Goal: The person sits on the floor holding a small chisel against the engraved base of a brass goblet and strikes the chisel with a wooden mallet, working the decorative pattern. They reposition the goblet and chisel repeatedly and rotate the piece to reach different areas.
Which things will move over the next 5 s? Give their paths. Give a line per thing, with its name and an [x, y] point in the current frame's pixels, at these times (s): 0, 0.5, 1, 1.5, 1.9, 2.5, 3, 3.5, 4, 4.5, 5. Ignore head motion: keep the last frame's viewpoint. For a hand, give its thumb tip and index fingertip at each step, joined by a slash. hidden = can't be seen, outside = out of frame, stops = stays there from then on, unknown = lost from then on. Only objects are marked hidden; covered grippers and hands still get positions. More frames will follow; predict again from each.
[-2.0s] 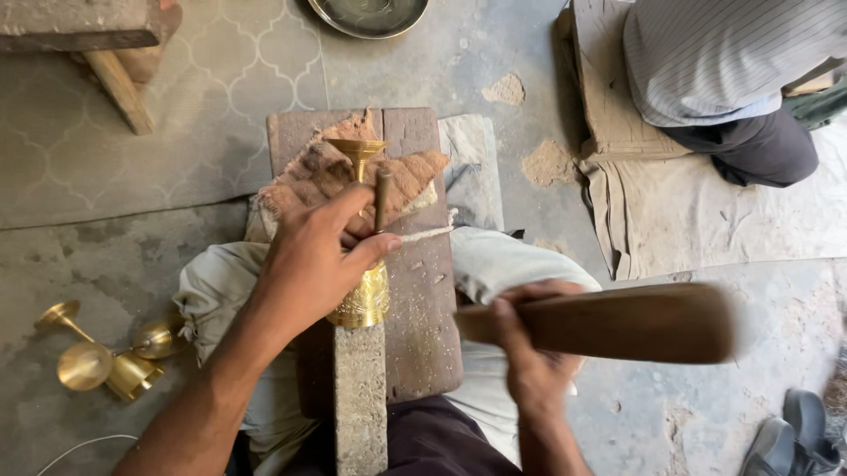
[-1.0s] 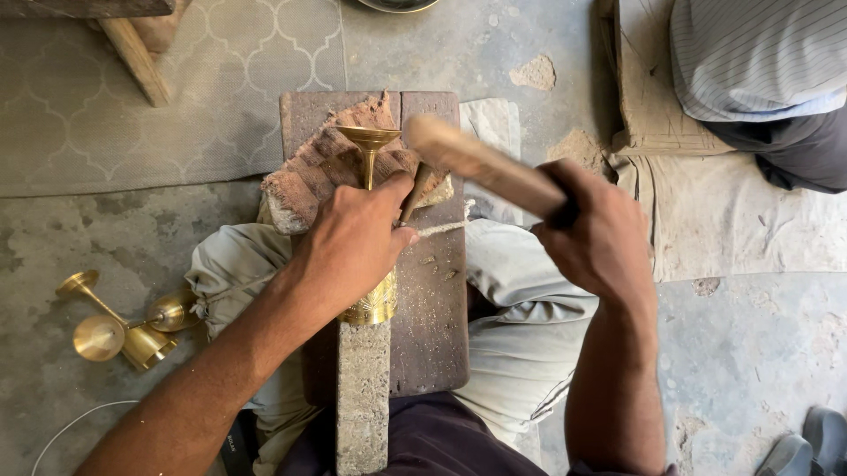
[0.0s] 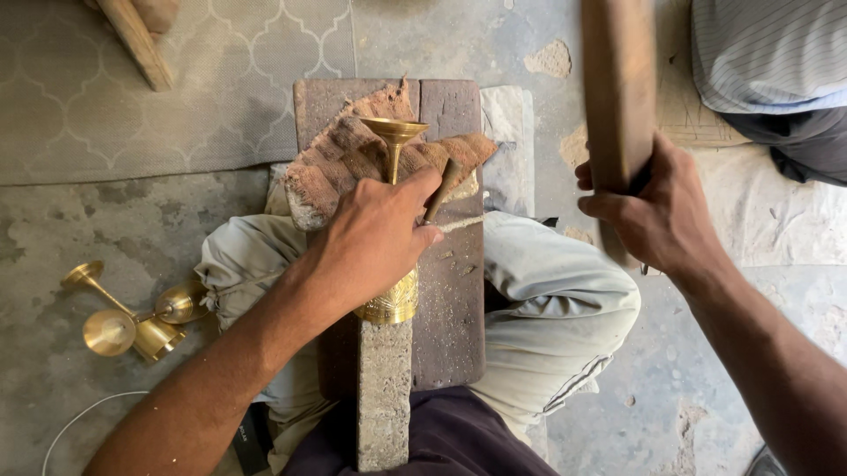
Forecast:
engraved brass goblet: [394, 291] [394, 291] [396, 286] [397, 282] [395, 284] [395, 284] [393, 280] [392, 279] [392, 278] [390, 278] [387, 272]
wooden mallet: [619, 119] [603, 131] [626, 143] [631, 151] [586, 183] [595, 183] [608, 159] [641, 145] [642, 134] [583, 192] [607, 176]
small metal chisel: [441, 192] [447, 193] [457, 193] [464, 193] [463, 193] [466, 194] [462, 192] [459, 193] [456, 195] [450, 202] [438, 198]
left hand: [443, 235]/[427, 202] [442, 237]/[428, 205] [451, 236]/[442, 204] [453, 238]/[453, 198] [452, 242]/[448, 210] [454, 247]/[448, 210] [448, 246]/[448, 199] [441, 248]/[433, 210] [439, 247]/[424, 214] [432, 246]/[419, 228] [423, 249]/[411, 217]
right hand: [590, 206]/[601, 151] [593, 217]/[601, 163] [598, 224]/[603, 164] [598, 230]/[595, 182] [608, 221]/[599, 179] [612, 224]/[602, 181] [615, 222]/[611, 169] [602, 224]/[610, 182] [600, 216]/[607, 175] [614, 219]/[616, 182] [623, 211]/[617, 174]

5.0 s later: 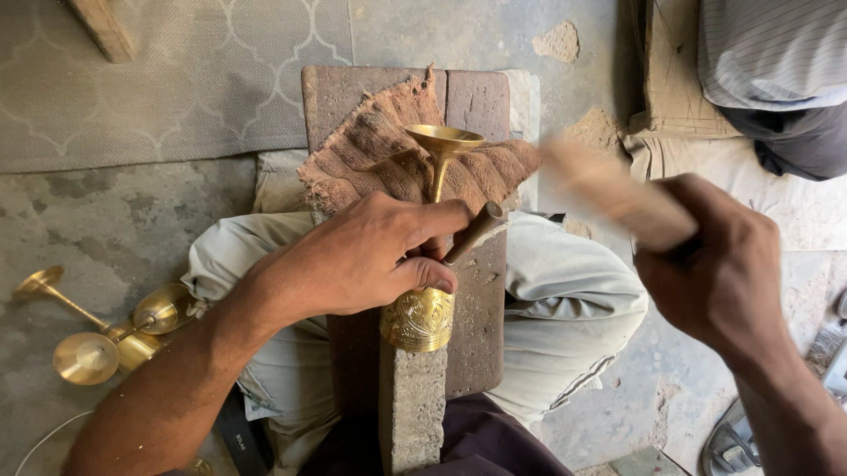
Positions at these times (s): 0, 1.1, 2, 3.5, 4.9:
engraved brass goblet: [420, 307] [413, 277] [415, 301] [415, 305] [421, 291]
wooden mallet: [633, 205] [528, 286] [659, 125] [631, 138] [699, 112]
small metal chisel: [474, 233] [327, 243] [464, 192] [483, 201] [504, 198]
left hand: [459, 286]/[445, 251] [371, 283]/[344, 251] [464, 242]/[450, 200] [475, 251]/[476, 192] [485, 256]/[477, 218]
right hand: [647, 240]/[643, 204] [503, 344]/[497, 280] [601, 206]/[618, 162] [631, 206]/[628, 156] [655, 217]/[665, 157]

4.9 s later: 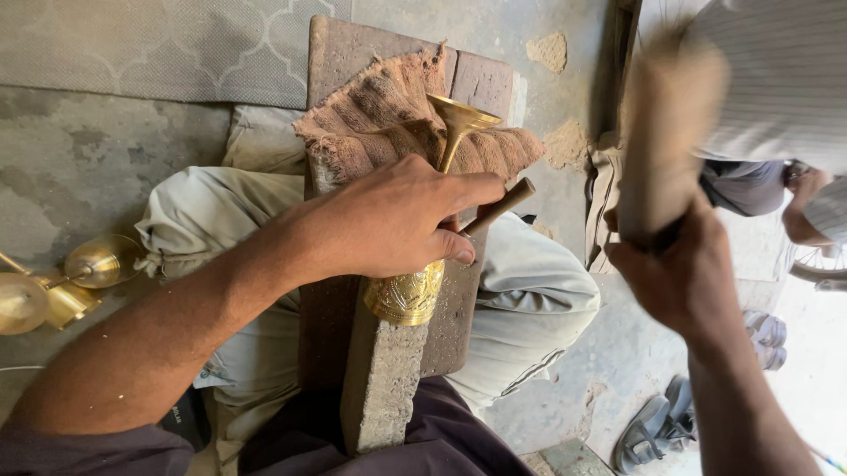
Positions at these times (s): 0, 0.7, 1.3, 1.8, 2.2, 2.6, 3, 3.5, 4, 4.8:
engraved brass goblet: [408, 282] [416, 275] [414, 268] [412, 269] [411, 271] [412, 273] [411, 275] [411, 276] [411, 276] [410, 257]
wooden mallet: [664, 159] [677, 158] [651, 167] [736, 123] [750, 114] [687, 161] [690, 153] [681, 121] [592, 171] [785, 258]
small metal chisel: [499, 208] [512, 193] [507, 187] [503, 190] [496, 192] [490, 190] [483, 192] [476, 195] [469, 195] [330, 171]
left hand: [475, 258]/[471, 222] [483, 248]/[504, 197] [481, 240]/[504, 196] [481, 246]/[481, 202] [472, 251]/[471, 205] [466, 250]/[460, 211] [461, 252]/[458, 209] [455, 243]/[464, 198] [453, 239]/[452, 200] [390, 215]/[364, 191]
right hand: [616, 241]/[632, 191] [643, 230]/[645, 190] [676, 226]/[676, 191] [666, 229]/[669, 192] [666, 225]/[673, 191] [674, 229]/[686, 186] [675, 224]/[684, 179] [657, 219]/[670, 182] [658, 214]/[656, 176] [684, 292]/[734, 243]

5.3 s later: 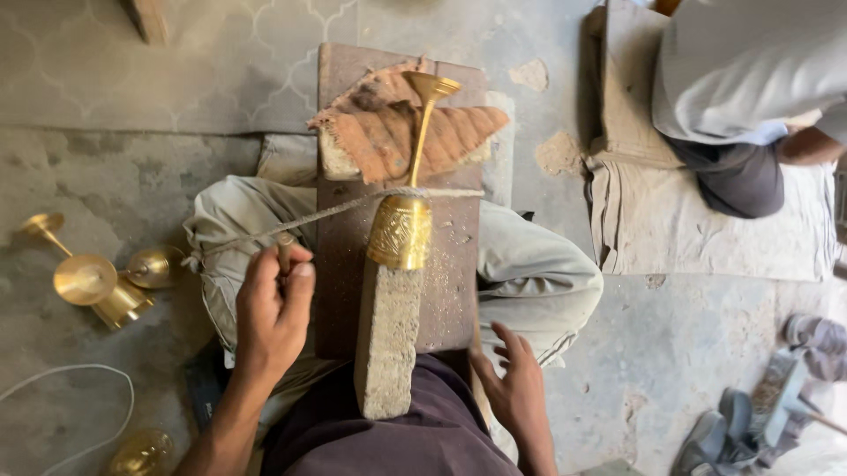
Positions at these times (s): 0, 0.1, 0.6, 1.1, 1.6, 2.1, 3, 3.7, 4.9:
engraved brass goblet: [402, 216] [402, 216] [404, 197] [406, 165] [439, 250] [450, 327] [412, 310] [421, 312] [401, 292]
small metal chisel: [285, 251] [310, 243] [357, 186] [371, 214] [384, 240] hidden hidden hidden outside
orange striped cloth: [400, 127] [400, 127] [400, 127] [400, 127] [400, 127] [417, 108] [394, 63] hidden [389, 165]
gray stone slab: [389, 340] [389, 340] [385, 321] [398, 293] [417, 275] stops
white-speckled stone slab: [384, 159] [384, 159] [384, 159] [384, 159] [384, 159] [423, 145] [411, 93] [397, 94] [404, 64]
white rope: [384, 194] [384, 194] [420, 171] [434, 151] [439, 204] [419, 207] stops
left hand: [306, 264]/[305, 257] [343, 246]/[333, 238] [412, 188]/[405, 185] [369, 133]/[385, 167] [410, 271]/[391, 218] [391, 143]/[347, 61] [428, 38]/[386, 12] unknown
right hand: [475, 355]/[497, 325] [444, 356]/[463, 317] [377, 389]/[415, 283] [443, 318]/[443, 278] [441, 274]/[429, 230] [462, 356]/[441, 307] [422, 327]/[426, 274] [440, 339]/[429, 285] [407, 306]/[405, 269]

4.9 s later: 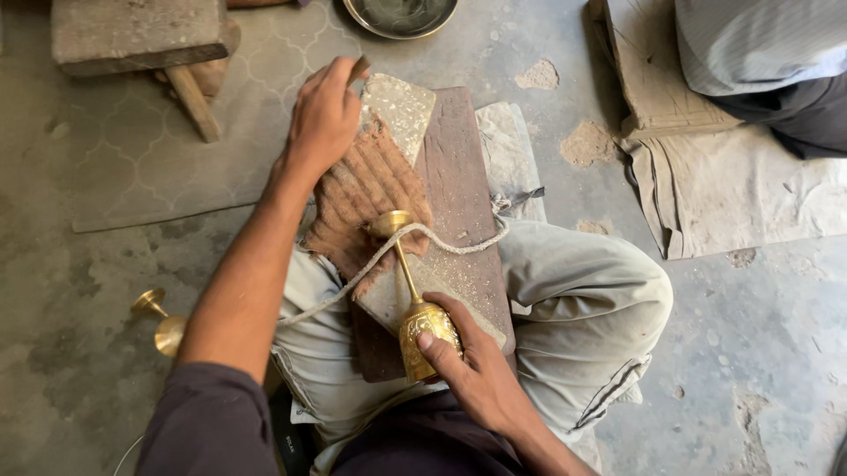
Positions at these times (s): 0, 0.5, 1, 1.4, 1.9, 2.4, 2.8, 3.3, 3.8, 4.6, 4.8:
engraved brass goblet: [425, 324] [436, 348] [466, 327] stops
wooden mallet: [512, 410] [512, 410] [512, 410] [512, 410] [529, 314] [615, 265] [578, 177] [566, 171] [604, 123] [545, 113] [533, 141]
small metal chisel: [359, 70] [391, 98] [349, 90] [316, 247] [298, 237] [430, 182] [454, 188] [429, 186] [440, 183] [425, 185] [410, 180]
white-speckled stone slab: [392, 122] [407, 153] [400, 135] stops
left hand: [359, 73]/[370, 55] [391, 106]/[397, 87] [356, 78]/[354, 58] [332, 255]/[325, 239] [346, 243]/[303, 219] [438, 210]/[424, 188] [445, 211]/[441, 188] [434, 213]/[418, 192] [433, 203]/[431, 184] [424, 210]/[417, 183] [425, 207]/[404, 184]
right hand: [423, 338]/[424, 302] [459, 367]/[438, 325] [556, 342]/[510, 305] [547, 319]/[552, 308] [517, 348]/[535, 320] [576, 307]/[591, 271] [550, 245]/[566, 215] [580, 188]/[569, 148] [573, 206]/[594, 157] [576, 177]/[556, 119] [581, 166]/[542, 115]

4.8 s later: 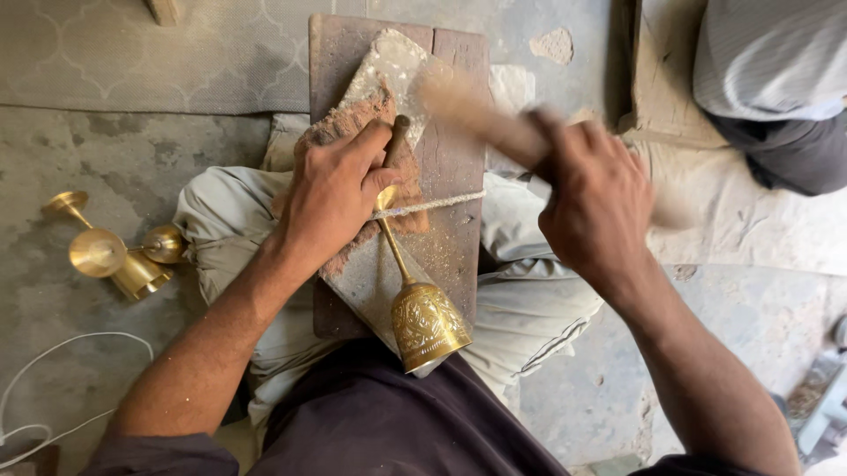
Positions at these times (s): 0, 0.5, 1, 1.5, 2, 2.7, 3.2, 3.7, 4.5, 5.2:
engraved brass goblet: [422, 309] [422, 309] [422, 309] [422, 309] [422, 309] [429, 295] [439, 296] [436, 357] [384, 341] [383, 356]
wooden mallet: [536, 143] [497, 128] [392, 82] [332, 84] [314, 91] [470, 308] [443, 316] [480, 383] [443, 339] [423, 343]
small metal chisel: [394, 143] [399, 148] [377, 145] [358, 155] [360, 170] [338, 284] [332, 308] [414, 379] [363, 65] [390, 73]
orange striped cloth: [364, 145] [364, 145] [364, 145] [364, 145] [364, 145] [349, 153] [347, 178] [384, 279] [375, 294] [375, 294]
white-speckled stone slab: [389, 82] [389, 82] [389, 82] [389, 82] [389, 82] [389, 82] [389, 82] [389, 82] [381, 123] [411, 164]
left hand: [404, 175]/[387, 145] [396, 177]/[387, 148] [391, 171]/[367, 155] [379, 176]/[357, 167] [372, 184]/[356, 172] [345, 307]/[333, 241] [325, 314]/[331, 283] [419, 400]/[427, 358] [397, 76]/[373, 41] [404, 72]/[393, 63]
right hand: [569, 169]/[547, 109] [561, 161]/[556, 91] [544, 139]/[532, 76] [527, 123]/[501, 77] [537, 161]/[531, 102] [475, 309]/[489, 297] [494, 318]/[494, 282] [487, 376]/[509, 333] [415, 374]/[433, 342] [407, 403]/[422, 335]

